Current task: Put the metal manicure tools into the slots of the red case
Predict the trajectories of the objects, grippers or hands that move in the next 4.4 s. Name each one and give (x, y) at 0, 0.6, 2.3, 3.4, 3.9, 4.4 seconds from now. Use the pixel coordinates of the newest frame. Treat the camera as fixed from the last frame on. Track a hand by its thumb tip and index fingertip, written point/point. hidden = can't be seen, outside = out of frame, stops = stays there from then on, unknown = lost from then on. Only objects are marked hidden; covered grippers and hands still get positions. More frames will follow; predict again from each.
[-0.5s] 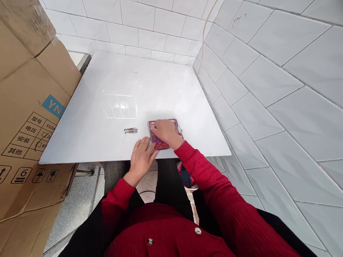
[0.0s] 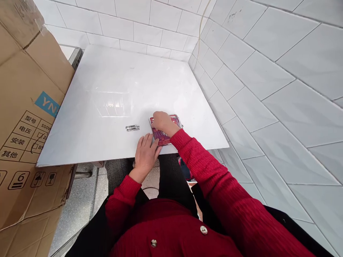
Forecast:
thin metal manicure stick: hidden (153, 128) (144, 117) (135, 123) stops

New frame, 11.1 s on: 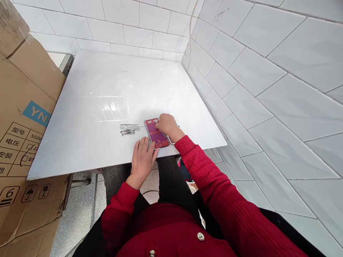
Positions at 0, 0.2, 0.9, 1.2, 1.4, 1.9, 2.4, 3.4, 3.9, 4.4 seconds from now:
flat metal manicure tool: (160, 129) (157, 126) (127, 125) (128, 124) (128, 124) (128, 124) hidden hidden hidden hidden
small metal nail clipper: hidden hidden hidden hidden hidden (170, 121) (172, 117) (178, 113) hidden hidden
left hand: (156, 149)/(154, 143) (156, 149)/(154, 143) (156, 149)/(154, 143) (156, 149)/(154, 143) (155, 149)/(154, 143) (155, 147)/(154, 140) (156, 145)/(154, 139) (149, 117)/(153, 117) stops
right hand: (156, 125)/(158, 123) (154, 122)/(155, 121) (130, 122)/(128, 123) (138, 120)/(135, 123) (160, 113)/(157, 115) (176, 115)/(175, 116) (173, 117)/(172, 117) (181, 113)/(179, 114) (173, 113)/(177, 117) (175, 115)/(175, 119)

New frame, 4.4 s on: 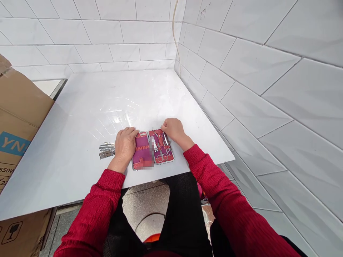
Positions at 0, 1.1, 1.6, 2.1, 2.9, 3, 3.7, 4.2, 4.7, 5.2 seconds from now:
large metal nail clipper: (154, 144) (154, 144) (155, 145) (174, 136) hidden hidden hidden hidden hidden hidden
right hand: (165, 127)/(165, 132) (156, 134)/(161, 139) (157, 152)/(162, 155) (180, 139)/(183, 142) (165, 136)/(167, 140) (164, 134)/(166, 139) (163, 131)/(166, 135) (163, 131)/(167, 136) (163, 131)/(166, 136) (162, 129)/(165, 134)

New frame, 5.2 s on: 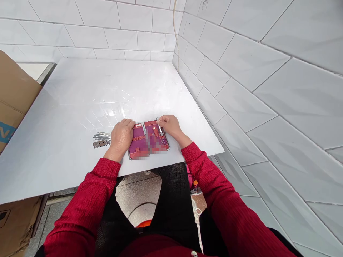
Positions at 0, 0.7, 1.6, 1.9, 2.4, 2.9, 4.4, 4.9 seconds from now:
slanted metal nail clipper: (160, 129) (171, 122) (173, 123) stops
small metal scissors: hidden hidden (159, 142) (160, 143) (160, 147) (175, 137) stops
short metal manicure tool: hidden hidden (155, 133) (155, 133) (155, 133) (155, 133) (156, 130) (165, 117)
right hand: (157, 121)/(160, 126) (173, 119)/(174, 123) (161, 136)/(163, 141) (165, 145)/(163, 148) (168, 149)/(167, 150) (183, 139)/(182, 141) (157, 126)/(158, 129) (166, 113)/(166, 117)

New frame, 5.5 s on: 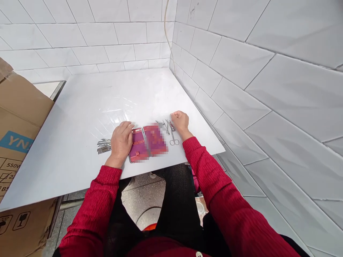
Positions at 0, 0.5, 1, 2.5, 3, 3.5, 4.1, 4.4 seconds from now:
left hand: (129, 131)/(136, 127) (132, 169)/(136, 162) (132, 170)/(136, 164) unknown

